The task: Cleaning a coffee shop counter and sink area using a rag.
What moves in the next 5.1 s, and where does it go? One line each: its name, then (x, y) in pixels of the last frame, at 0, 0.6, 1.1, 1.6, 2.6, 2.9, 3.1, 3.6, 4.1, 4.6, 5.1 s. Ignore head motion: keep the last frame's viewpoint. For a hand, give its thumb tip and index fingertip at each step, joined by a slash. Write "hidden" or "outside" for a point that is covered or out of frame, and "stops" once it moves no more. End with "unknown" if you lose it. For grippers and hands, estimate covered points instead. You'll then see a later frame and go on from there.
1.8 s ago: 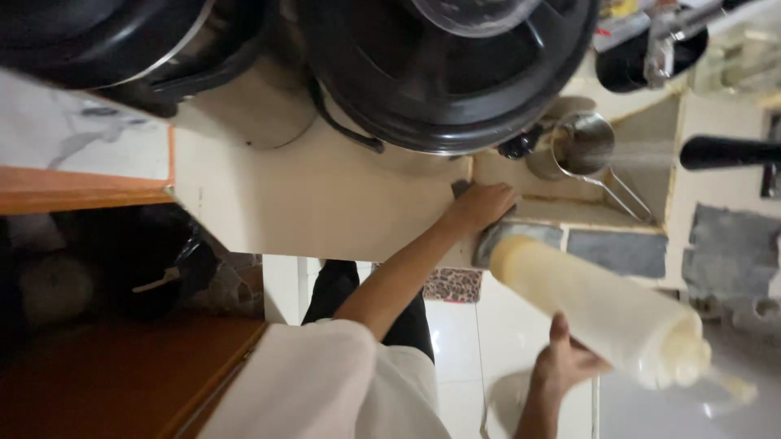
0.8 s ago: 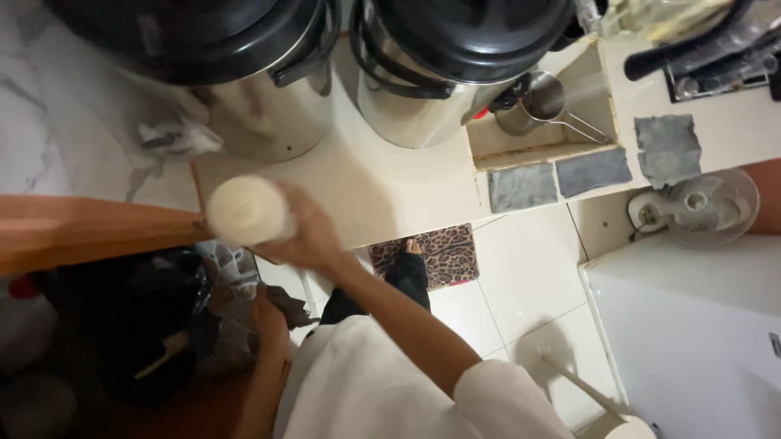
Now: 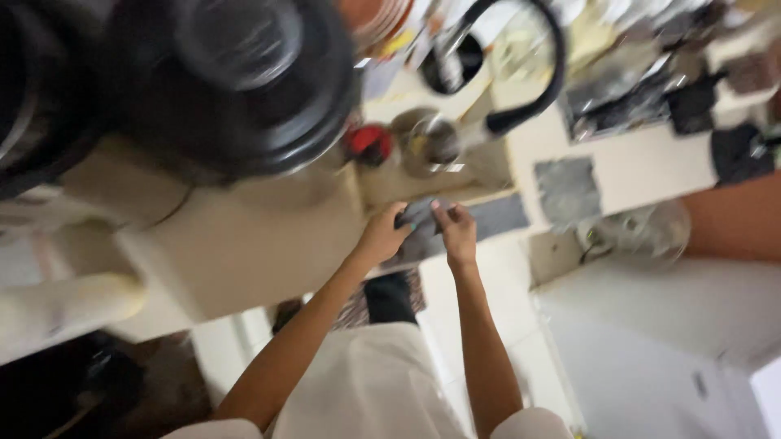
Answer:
dark gray rag: (421, 218) hidden hidden (441, 173) (434, 166) (448, 175) (447, 173) (446, 170) (442, 168) (438, 165) (438, 140)
left hand: (411, 224)/(404, 204) (496, 157)/(476, 147) (455, 140)/(452, 149) (433, 165)/(428, 167) (448, 164)/(430, 165) (437, 153)/(422, 146) (425, 130)/(427, 148) (452, 163)/(447, 161) (434, 171)/(430, 173) (421, 125)/(415, 134) (430, 121)/(407, 116)
right hand: (435, 203)/(440, 216) (459, 166)/(467, 154) (457, 142)/(441, 153) (456, 152)/(462, 155) (458, 143)/(457, 155) (472, 139)/(464, 148) (446, 146)/(433, 154) (468, 135)/(458, 138) (438, 157)/(441, 163) (431, 141)/(423, 145) (445, 129)/(426, 126)

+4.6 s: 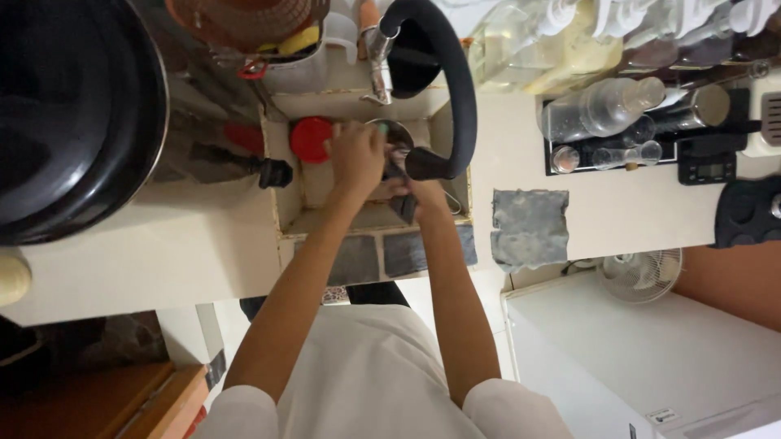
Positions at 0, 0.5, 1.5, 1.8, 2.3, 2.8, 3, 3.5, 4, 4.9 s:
dark gray rag: (402, 183) (404, 155) (381, 183) (373, 192) (285, 204) (117, 296) (65, 284) (48, 259) (115, 237) (297, 229)
left hand: (383, 135)/(377, 142) (398, 130)/(373, 117) (366, 171)/(365, 167) (368, 187)/(365, 176) (287, 222)/(273, 204) (80, 295)/(66, 277) (48, 296)/(40, 282) (27, 277)/outside (146, 229)/(120, 202) (329, 206)/(333, 186)
right hand: (400, 151)/(391, 153) (413, 144)/(392, 135) (387, 150)/(378, 159) (370, 187)/(368, 173) (333, 199)/(328, 193) (136, 273)/(123, 263) (112, 276)/(102, 271) (107, 243)/(93, 238) (153, 311)/(149, 291) (331, 306)/(323, 304)

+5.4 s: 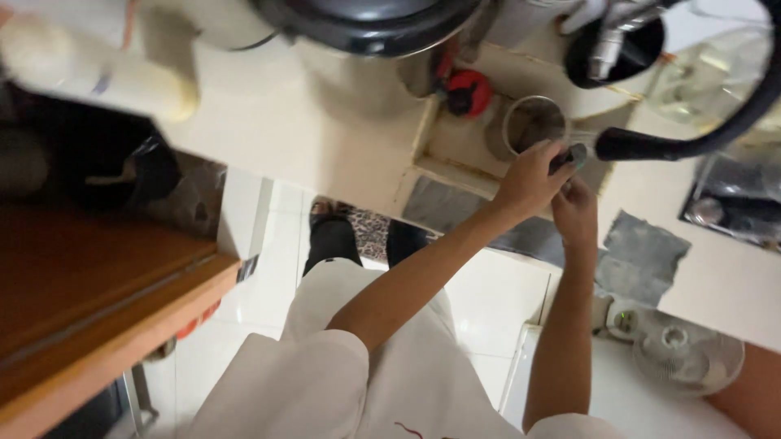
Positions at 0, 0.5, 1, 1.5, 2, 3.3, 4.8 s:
dark gray rag: (569, 160) (457, 188) (407, 256) (232, 259) (211, 233) (162, 214) (282, 154)
wooden cabinet door: hidden hidden (315, 205) (305, 239) (201, 238) stops
left hand: (575, 167)/(567, 156) (416, 192)/(417, 184) (291, 199)/(292, 197) (282, 243)/(269, 240) (242, 246)/(231, 224) (172, 215)/(159, 197) (272, 175)/(272, 180)
right hand: (554, 183)/(551, 176) (466, 170)/(467, 163) (415, 233)/(416, 231) (257, 258)/(240, 244) (222, 246)/(217, 224) (184, 204)/(180, 195) (285, 184)/(295, 198)

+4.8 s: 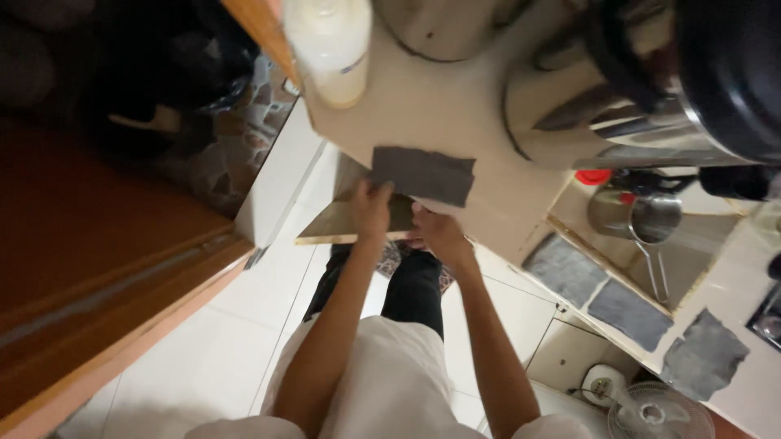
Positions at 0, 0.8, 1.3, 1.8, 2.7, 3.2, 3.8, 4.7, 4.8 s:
dark gray rag: (422, 176) (327, 254) (334, 235) (345, 159) hidden hidden hidden hidden hidden
faded gray rectangular rag: (566, 271) (566, 271) (566, 271) (566, 271) (451, 182) (435, 152) (673, 264) (629, 254) (624, 253)
wooden cabinet door: (366, 233) (366, 233) (373, 233) (389, 189) hidden hidden hidden hidden hidden
left hand: (389, 186)/(382, 189) (317, 267)/(318, 261) (325, 243)/(321, 220) (319, 150)/(335, 146) (319, 243)/(324, 243) (307, 246)/(314, 246) (423, 234)/(431, 236) (590, 246)/(592, 238) (605, 236)/(607, 220)
right hand: (417, 207)/(412, 220) (339, 249)/(342, 227) (366, 271)/(371, 248) (433, 291)/(434, 281) (432, 202)/(431, 198) (433, 175)/(437, 161) (680, 252)/(673, 235) (623, 227)/(591, 247) (629, 233)/(591, 226)

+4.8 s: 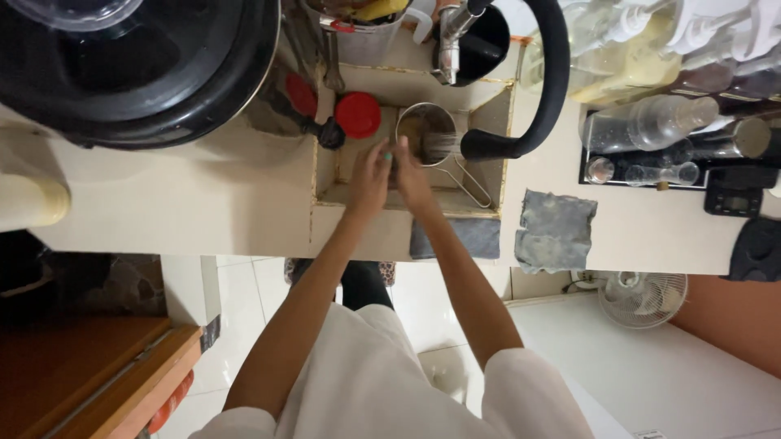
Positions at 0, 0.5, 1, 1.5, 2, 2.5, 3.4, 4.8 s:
faded gray rectangular rag: (392, 168) (378, 189) (378, 186) (359, 200) (360, 228) (363, 229) (351, 231) (351, 231)
mottled gray square rag: (555, 230) (555, 230) (555, 230) (555, 230) (555, 230) (555, 230) (562, 222) (662, 225)
left hand: (387, 157)/(383, 141) (370, 186)/(372, 160) (360, 187)/(371, 170) (369, 211)/(365, 164) (343, 219)/(348, 203) (327, 219)/(338, 201) (441, 179)/(444, 155) (439, 204)/(440, 190)
right hand: (405, 141)/(384, 151) (389, 181)/(390, 166) (397, 181)/(397, 180) (374, 183)/(387, 186) (387, 207)/(394, 201) (392, 237)/(398, 220) (547, 228)/(580, 213) (625, 226)/(647, 216)

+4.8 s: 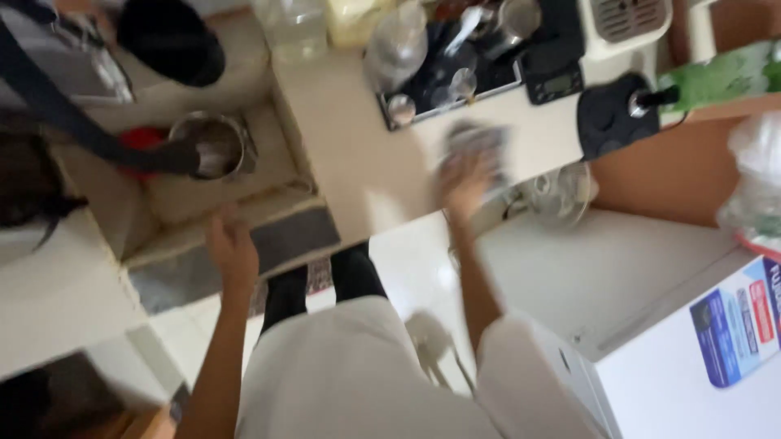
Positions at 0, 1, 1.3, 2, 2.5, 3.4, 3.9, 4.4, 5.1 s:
mottled gray square rag: (476, 156) (491, 132) (515, 197) (207, 179) hidden hidden hidden (201, 187) (164, 208)
left hand: (238, 225)/(234, 210) (262, 239)/(260, 225) (266, 229)/(263, 217) (195, 174)/(221, 165) (275, 153)/(274, 157) (238, 161)/(244, 178) (210, 155)/(242, 149) (193, 152)/(183, 152) (165, 196)/(171, 201)
right hand: (455, 169)/(468, 151) (478, 149)/(479, 133) (530, 208)/(535, 197) (250, 146)/(261, 167) (235, 129)/(234, 137) (256, 153)/(252, 164) (247, 159)/(261, 155) (226, 156)/(214, 163) (229, 137)/(231, 166)

